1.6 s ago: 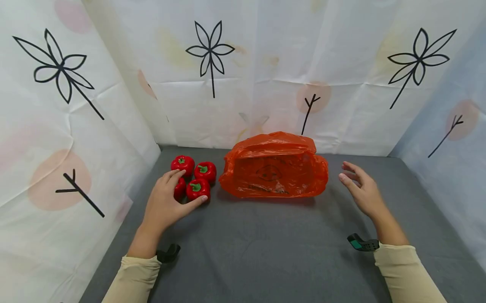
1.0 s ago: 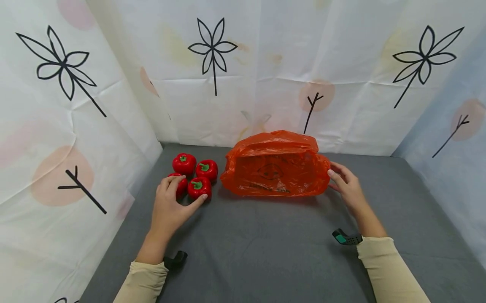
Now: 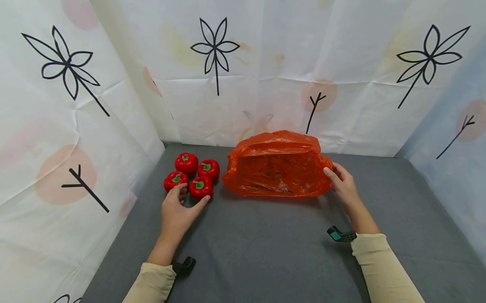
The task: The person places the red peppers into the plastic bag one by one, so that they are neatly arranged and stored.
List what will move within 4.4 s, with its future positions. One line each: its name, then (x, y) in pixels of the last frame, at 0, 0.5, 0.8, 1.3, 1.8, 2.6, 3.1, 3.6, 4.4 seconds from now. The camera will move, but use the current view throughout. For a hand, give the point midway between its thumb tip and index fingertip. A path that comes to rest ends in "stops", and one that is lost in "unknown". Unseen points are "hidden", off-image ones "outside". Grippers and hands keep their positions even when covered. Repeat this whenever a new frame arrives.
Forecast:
red bell pepper: (201, 188) (201, 187) (201, 187) (201, 187) (202, 192) (223, 203) (246, 200) (268, 185) (284, 166)
left hand: (196, 192) (198, 188) (199, 187) (200, 188) (201, 192) (223, 204) (247, 202) (268, 186) (288, 166)

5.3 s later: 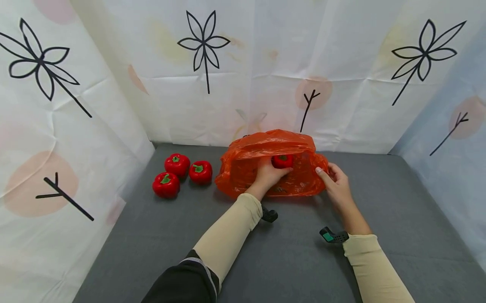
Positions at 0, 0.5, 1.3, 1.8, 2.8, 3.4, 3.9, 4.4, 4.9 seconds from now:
left hand: (285, 158) (285, 157) (283, 168) (280, 183) (180, 183) (155, 179) (160, 183) stops

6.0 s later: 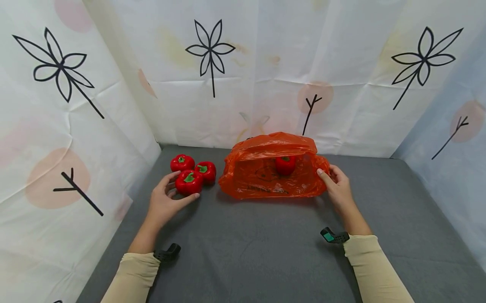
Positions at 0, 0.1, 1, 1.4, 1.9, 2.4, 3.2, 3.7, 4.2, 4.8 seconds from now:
red bell pepper: (189, 183) (192, 182) (229, 188) (251, 192) (263, 184) (265, 177) (266, 169) stops
left hand: (187, 183) (190, 183) (226, 190) (249, 194) (262, 186) (264, 179) (266, 170) (264, 164) stops

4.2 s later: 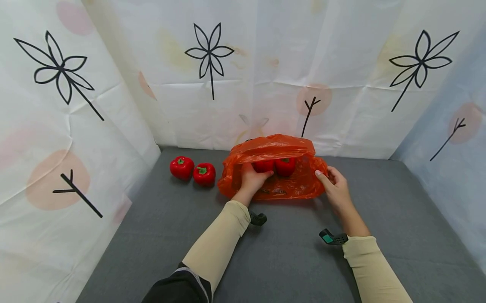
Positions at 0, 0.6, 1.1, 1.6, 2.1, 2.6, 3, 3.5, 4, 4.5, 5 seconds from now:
left hand: (263, 164) (264, 167) (265, 178) (263, 187) (231, 179) (203, 171) (199, 171) (199, 173) (202, 175) stops

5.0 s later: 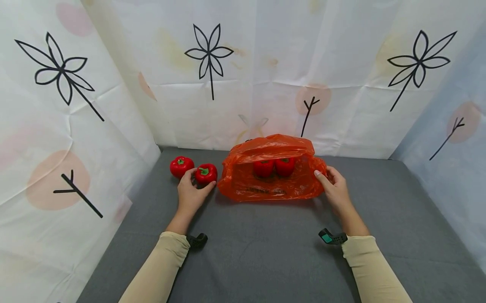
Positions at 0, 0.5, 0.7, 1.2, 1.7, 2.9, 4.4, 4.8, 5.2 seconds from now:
red bell pepper: (206, 174) (205, 177) (203, 176) (199, 172) (207, 169) (259, 180) (278, 174) (281, 175) (283, 178)
left hand: (204, 176) (203, 178) (201, 177) (198, 172) (204, 170) (258, 183) (279, 176) (282, 178) (284, 180)

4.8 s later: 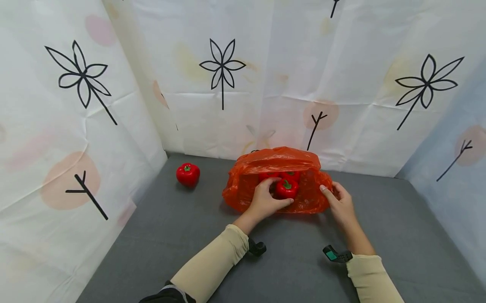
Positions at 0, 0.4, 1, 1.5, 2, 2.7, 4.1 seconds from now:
left hand: (287, 190) (289, 193) (290, 194) (289, 195) (287, 195) (282, 196) (224, 175)

